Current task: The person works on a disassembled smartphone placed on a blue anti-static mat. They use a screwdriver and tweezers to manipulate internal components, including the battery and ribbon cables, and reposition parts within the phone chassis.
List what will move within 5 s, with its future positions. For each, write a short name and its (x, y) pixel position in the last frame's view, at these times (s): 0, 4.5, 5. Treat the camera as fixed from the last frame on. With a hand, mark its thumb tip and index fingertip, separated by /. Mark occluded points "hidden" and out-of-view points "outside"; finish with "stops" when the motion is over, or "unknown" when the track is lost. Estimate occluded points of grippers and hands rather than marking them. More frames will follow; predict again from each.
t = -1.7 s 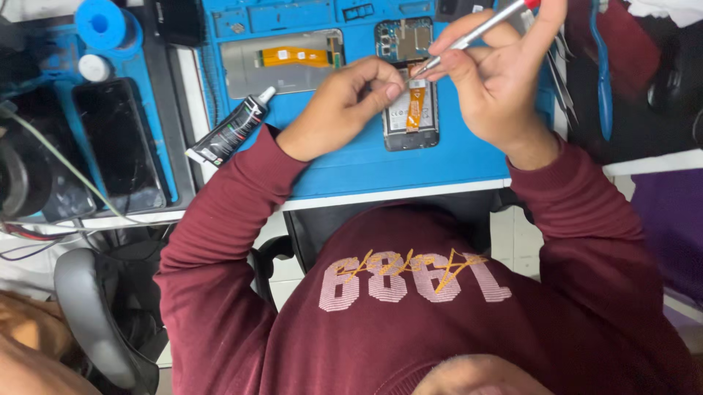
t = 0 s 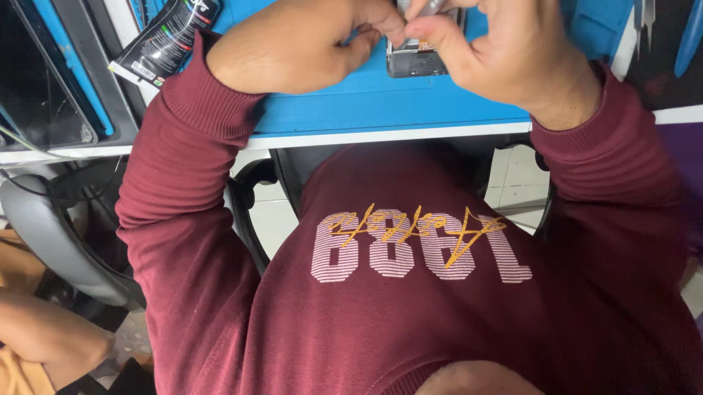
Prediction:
left hand: (372, 42)/(401, 35) outside outside
right hand: (426, 23)/(432, 18) (381, 45)/(356, 24) (380, 54)/(354, 31)

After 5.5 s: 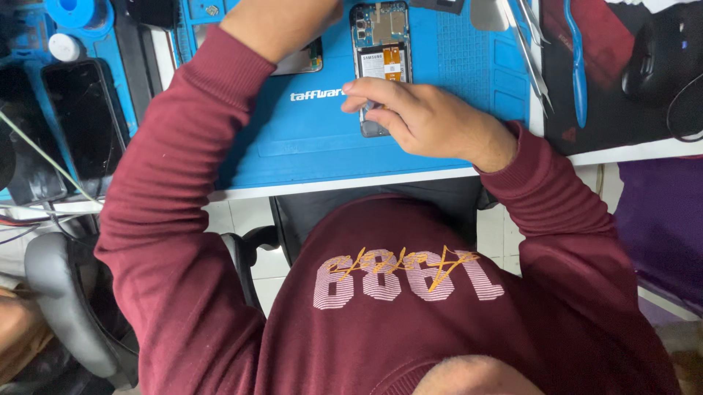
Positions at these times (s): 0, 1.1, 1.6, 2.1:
silver precision screwdriver with red cap: hidden (463, 36) (469, 38) (448, 48)
left hand: (318, 19)/(325, 6) (386, 81)/(389, 67) (381, 75)/(381, 69) (383, 73)/(383, 67)
right hand: (370, 114)/(352, 88) (447, 46)/outside (455, 46)/outside (459, 43)/outside

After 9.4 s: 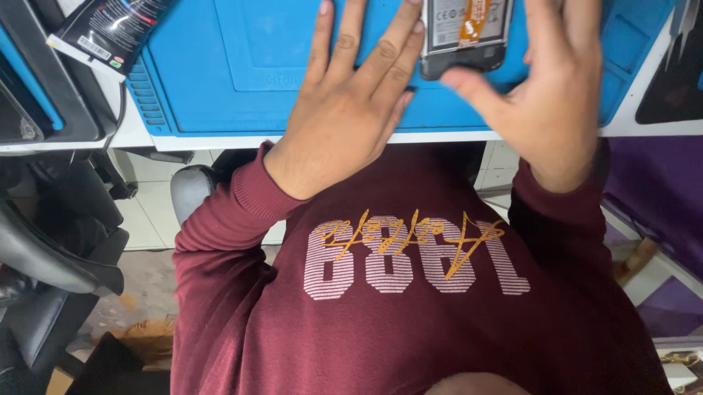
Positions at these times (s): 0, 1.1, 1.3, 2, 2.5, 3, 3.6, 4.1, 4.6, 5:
opened smartphone with exposed battery and orange ribbon cable: (467, 20) (500, 36) (447, 47) (454, 43) (454, 43) (454, 43) (469, 48) (421, 26) (444, 24) (465, 23)
silver precision screwdriver with red cap: hidden hidden (523, 50) (577, 64) (618, 49) (588, 18) (545, 54) (545, 70) (545, 53) (546, 38)
left hand: (400, 95)/(411, 33) (338, 87)/(340, 26) (338, 85)/(344, 38) (381, 106)/(404, 78) (404, 101)/(437, 78) (402, 82)/(425, 15) (408, 91)/(416, 14) (322, 4)/outside outside outside
right hand: (468, 83)/outside (498, 105)/(558, 35) (453, 114)/(494, 39) (576, 74)/(619, 22) (565, 74)/(618, 24) (532, 49)/outside (507, 67)/(522, 6) (522, 19)/(528, 16) (589, 13)/(589, 4) (536, 14)/outside

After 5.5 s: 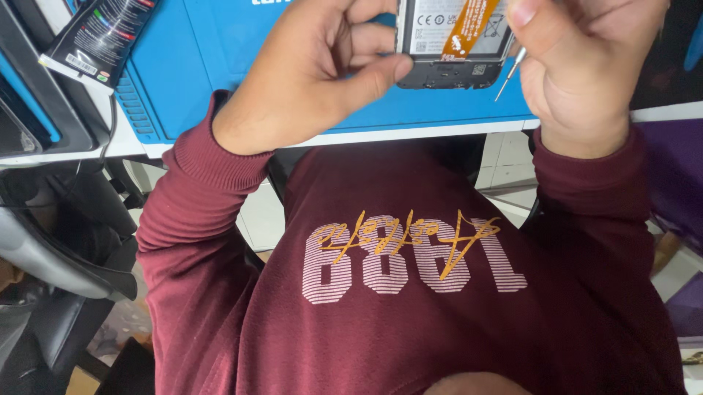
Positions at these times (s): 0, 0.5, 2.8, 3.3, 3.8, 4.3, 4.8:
opened smartphone with exposed battery and orange ribbon cable: (456, 22) (466, 10) (432, 44) stops
silver precision screwdriver with red cap: (524, 46) (559, 11) hidden hidden (470, 33) (523, 66) (510, 87)
left hand: (398, 70)/(407, 2) (394, 81)/outside unknown
right hand: (522, 2)/(533, 13) (517, 23)/outside unknown

